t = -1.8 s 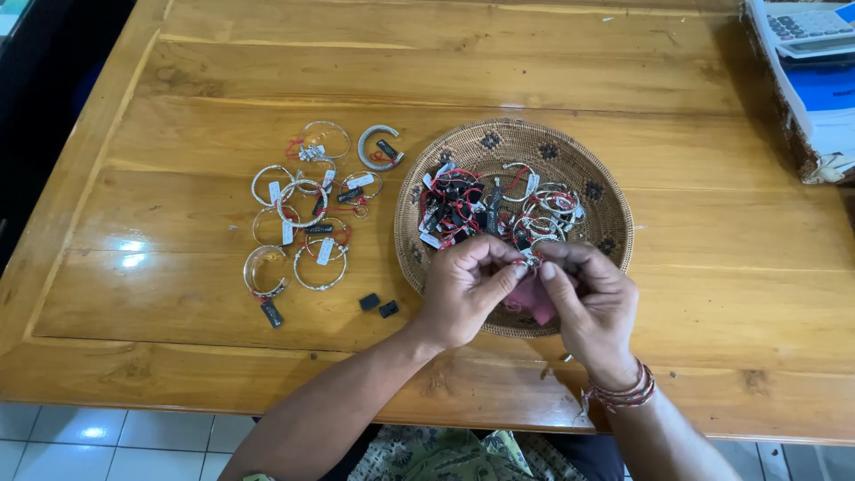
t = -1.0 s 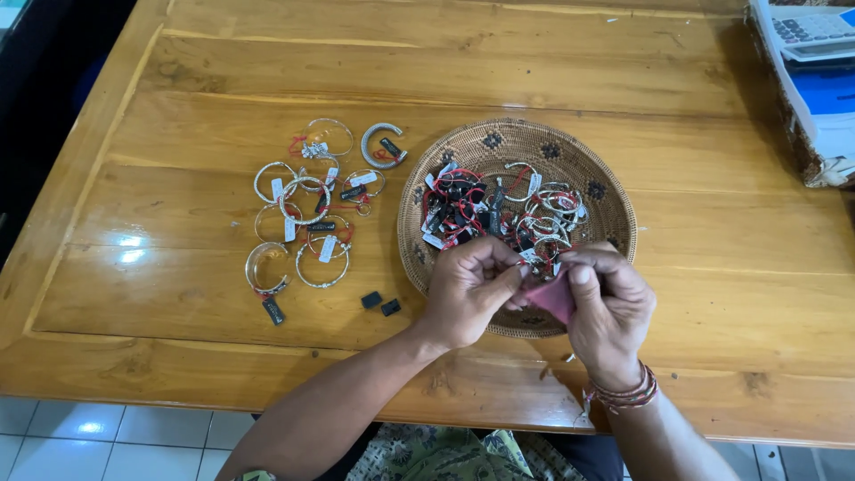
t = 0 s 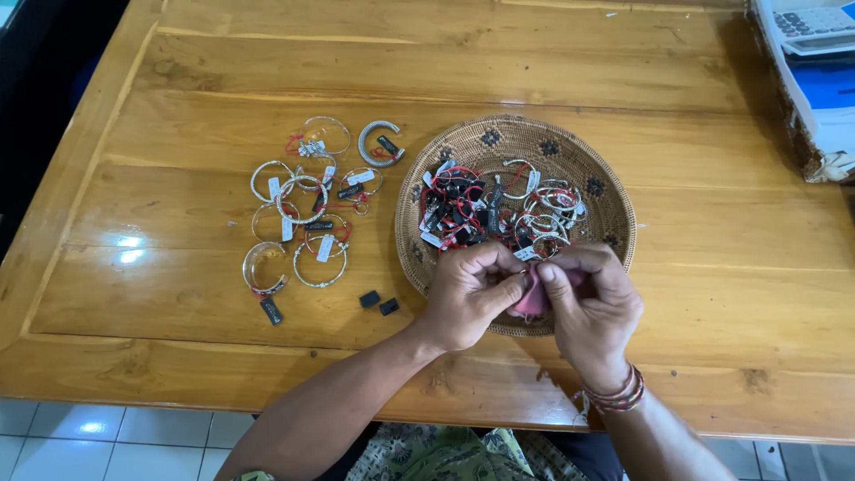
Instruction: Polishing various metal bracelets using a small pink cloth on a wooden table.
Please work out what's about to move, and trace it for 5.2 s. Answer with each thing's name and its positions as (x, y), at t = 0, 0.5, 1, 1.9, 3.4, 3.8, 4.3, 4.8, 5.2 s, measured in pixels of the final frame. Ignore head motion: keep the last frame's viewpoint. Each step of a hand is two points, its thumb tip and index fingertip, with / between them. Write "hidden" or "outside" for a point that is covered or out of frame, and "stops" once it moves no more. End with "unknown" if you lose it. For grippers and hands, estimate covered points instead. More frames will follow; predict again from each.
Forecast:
small pink polishing cloth: (532, 297) (522, 292) (537, 300) (533, 312) (539, 299) (542, 302) (564, 303) (530, 303) (528, 299)
left hand: (532, 284)/(528, 279) (525, 274)/(525, 270) (530, 284)/(530, 281) (529, 292)/(523, 292) (537, 293)/(537, 267) (535, 286)/(535, 287) (514, 259)/(520, 271) (525, 273)/(533, 285) (521, 273)/(529, 286)
right hand: (546, 264)/(553, 255) (534, 269)/(537, 259) (537, 280)/(535, 273) (539, 287)/(536, 282) (554, 271)/(539, 266) (561, 261)/(536, 256) (597, 282)/(572, 267) (540, 274)/(538, 267) (545, 273)/(539, 268)

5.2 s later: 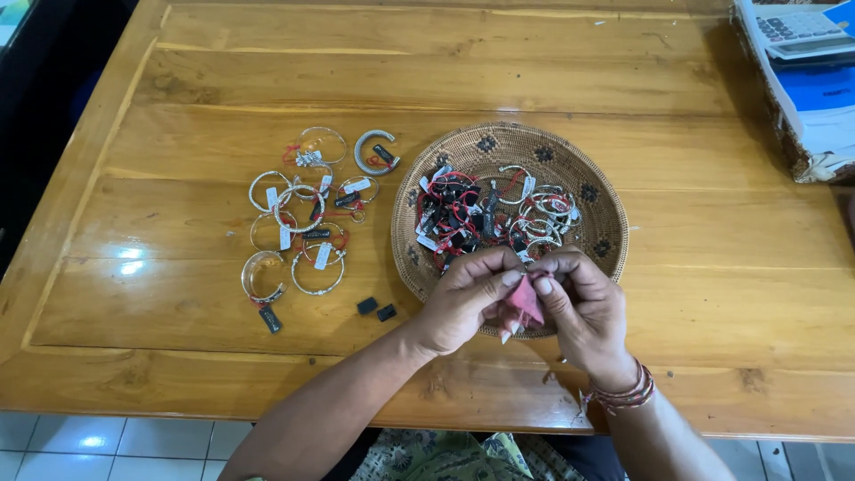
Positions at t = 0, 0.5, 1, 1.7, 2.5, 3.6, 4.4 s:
small pink polishing cloth: (524, 302) (525, 306) (531, 305) (542, 298) (545, 290) (537, 295) (534, 298)
small silver ring with red string and tags: (525, 271) (529, 278) (523, 289) (525, 294) (530, 289) (535, 275) (524, 280)
left hand: (516, 277)/(524, 289) (523, 275)/(532, 290) (531, 291)/(534, 310) (533, 295)/(537, 309) (541, 302)/(541, 309) (529, 299)/(540, 284) (534, 305)/(535, 273)
right hand: (540, 276)/(534, 271) (542, 280)/(539, 281) (556, 278)/(542, 292) (558, 276)/(545, 290) (562, 267)/(549, 287) (555, 268)/(538, 278) (554, 272)/(536, 293)

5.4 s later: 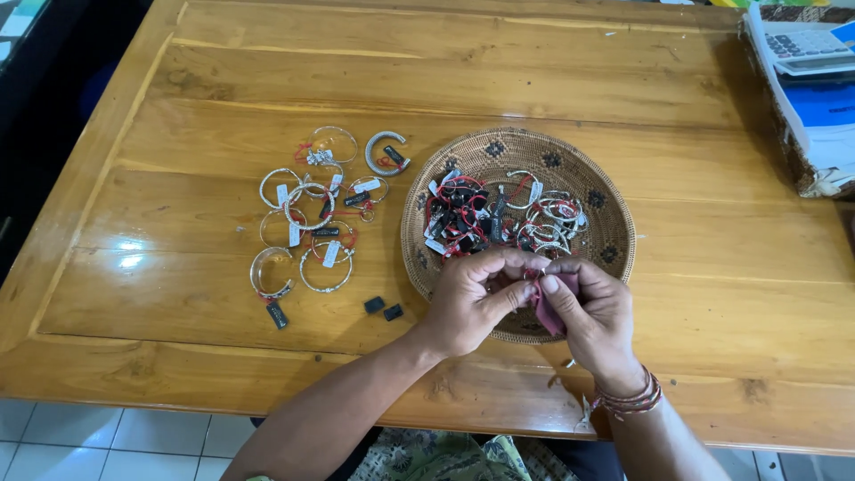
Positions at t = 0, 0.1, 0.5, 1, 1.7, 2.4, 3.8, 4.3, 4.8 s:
small pink polishing cloth: (552, 306) (554, 306) (555, 304) (552, 305) (515, 277) (524, 273) (507, 284) (513, 291) (517, 292)
small silver ring with red string and tags: (534, 275) (535, 270) (542, 272) (544, 269) (500, 260) hidden hidden (518, 257) (523, 265)
left hand: (544, 290)/(552, 265) (540, 294)/(546, 256) (537, 292)/(544, 265) (531, 278)/(540, 267) (508, 257)/(510, 265) (514, 263)/(516, 282) (516, 256)/(524, 267) (508, 256)/(522, 247) (518, 263)/(528, 250)
right hand: (544, 280)/(538, 278) (548, 278)/(543, 279) (552, 274)/(544, 276) (549, 273)/(542, 278) (515, 273)/(525, 253) (528, 258)/(520, 275) (520, 275)/(520, 288) (524, 270)/(524, 272) (526, 273)/(526, 272)

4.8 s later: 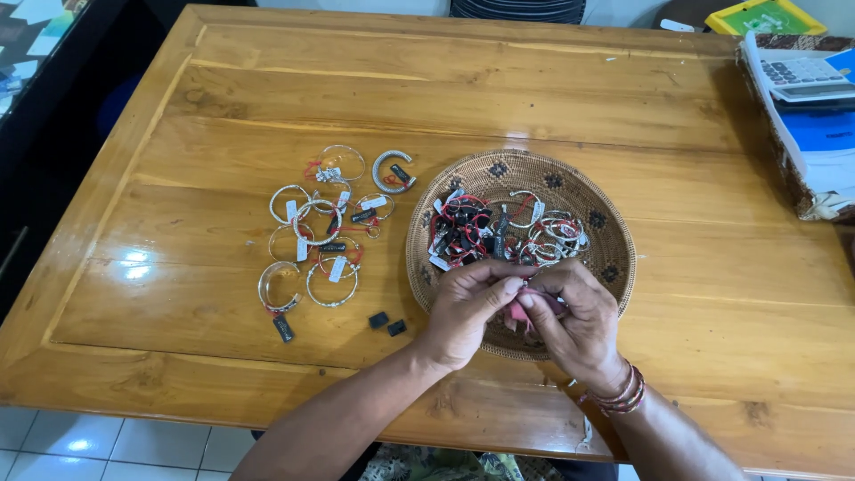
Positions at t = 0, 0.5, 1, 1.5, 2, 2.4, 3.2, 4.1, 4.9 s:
small pink polishing cloth: (518, 310) (512, 315) (536, 306) (524, 314) (529, 310) (526, 316) (536, 321) (536, 306) (536, 286)
left hand: (519, 282)/(529, 269) (519, 281)/(528, 272) (510, 276)/(516, 246) (521, 290)/(510, 275) (522, 285)/(528, 279) (520, 287)/(522, 287) (516, 294)/(527, 297) (520, 294)/(523, 298) (506, 279)/(512, 283)
right hand: (526, 292)/(527, 291) (518, 302)/(521, 292) (552, 287)/(542, 286) (529, 288)/(539, 276) (532, 283)/(528, 275) (531, 283)/(532, 290) (529, 294)/(527, 310) (539, 286)/(531, 282) (542, 276)/(544, 266)

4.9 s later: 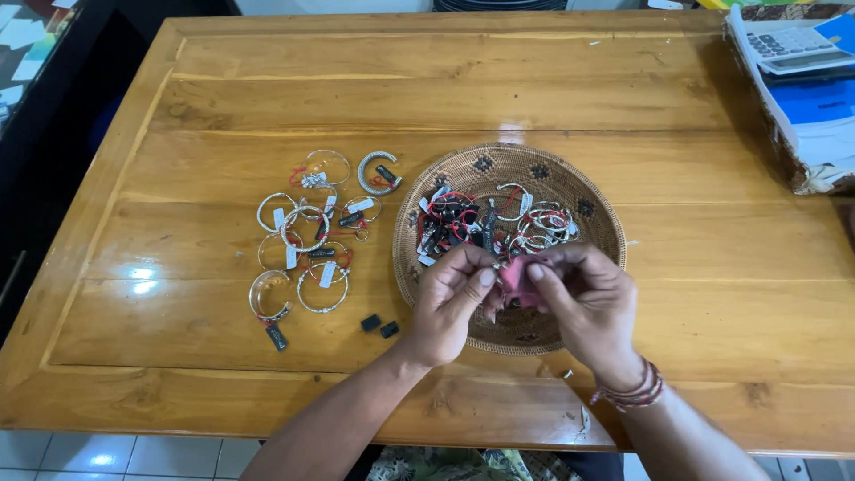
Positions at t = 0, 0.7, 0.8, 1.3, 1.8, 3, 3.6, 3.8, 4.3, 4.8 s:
small pink polishing cloth: (522, 281) (507, 298) (513, 301) (506, 297) (506, 301) (520, 285) (525, 281) (526, 261) (513, 265) (535, 251)
small silver ring with red string and tags: (496, 270) (496, 278) (498, 280) (498, 279) (496, 279) (498, 283) (470, 253) (416, 251) (347, 284) (378, 253)
left hand: (491, 276)/(498, 279) (491, 287)/(492, 293) (487, 281)/(492, 284) (490, 279)/(491, 286) (488, 287)/(491, 292) (499, 282)/(503, 289) (469, 256)/(473, 254) (416, 244)/(421, 241) (348, 279)/(349, 288) (372, 254)/(369, 257)
right hand: (528, 270)/(529, 260) (510, 293)/(504, 288) (513, 294)/(508, 292) (507, 296)/(500, 290) (515, 309)/(509, 300) (526, 289)/(526, 276) (525, 270)/(527, 265) (534, 262)/(536, 260) (518, 270)/(519, 261) (539, 251)/(538, 245)

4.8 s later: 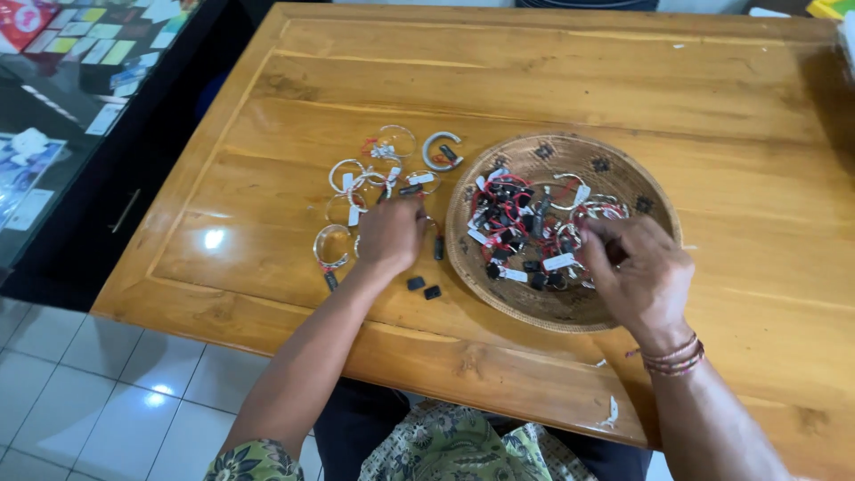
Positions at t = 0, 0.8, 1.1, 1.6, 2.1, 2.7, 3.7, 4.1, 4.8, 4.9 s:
small pink polishing cloth: (583, 230) (583, 248) (568, 278) (573, 274) (553, 282) (601, 271) (593, 276) (590, 264) (579, 254) (583, 260)
small black rectangular tag: hidden hidden hidden (525, 264) (504, 241) hidden (429, 275) stops
small silver ring with red string and white label: (557, 273) (557, 273) (547, 270) (542, 271) (544, 287) (556, 272) (555, 276) (548, 265) (567, 250) (570, 255)
left hand: (425, 224)/(421, 227) (541, 294)/(532, 282) (539, 275)/(536, 266) (535, 271)/(534, 254) (509, 237)/(501, 232) (425, 279)/(427, 271) (547, 281)/(550, 274) (548, 262)/(545, 267) (571, 248)/(569, 251) (573, 252)/(575, 252)
right hand: (587, 230)/(587, 224) (587, 254)/(586, 243) (565, 292)/(567, 278) (554, 272)/(551, 266) (553, 281)/(555, 280) (565, 260)/(551, 256) (560, 266)/(545, 257) (559, 261)/(559, 230) (576, 246)/(569, 234) (577, 244)/(570, 242)

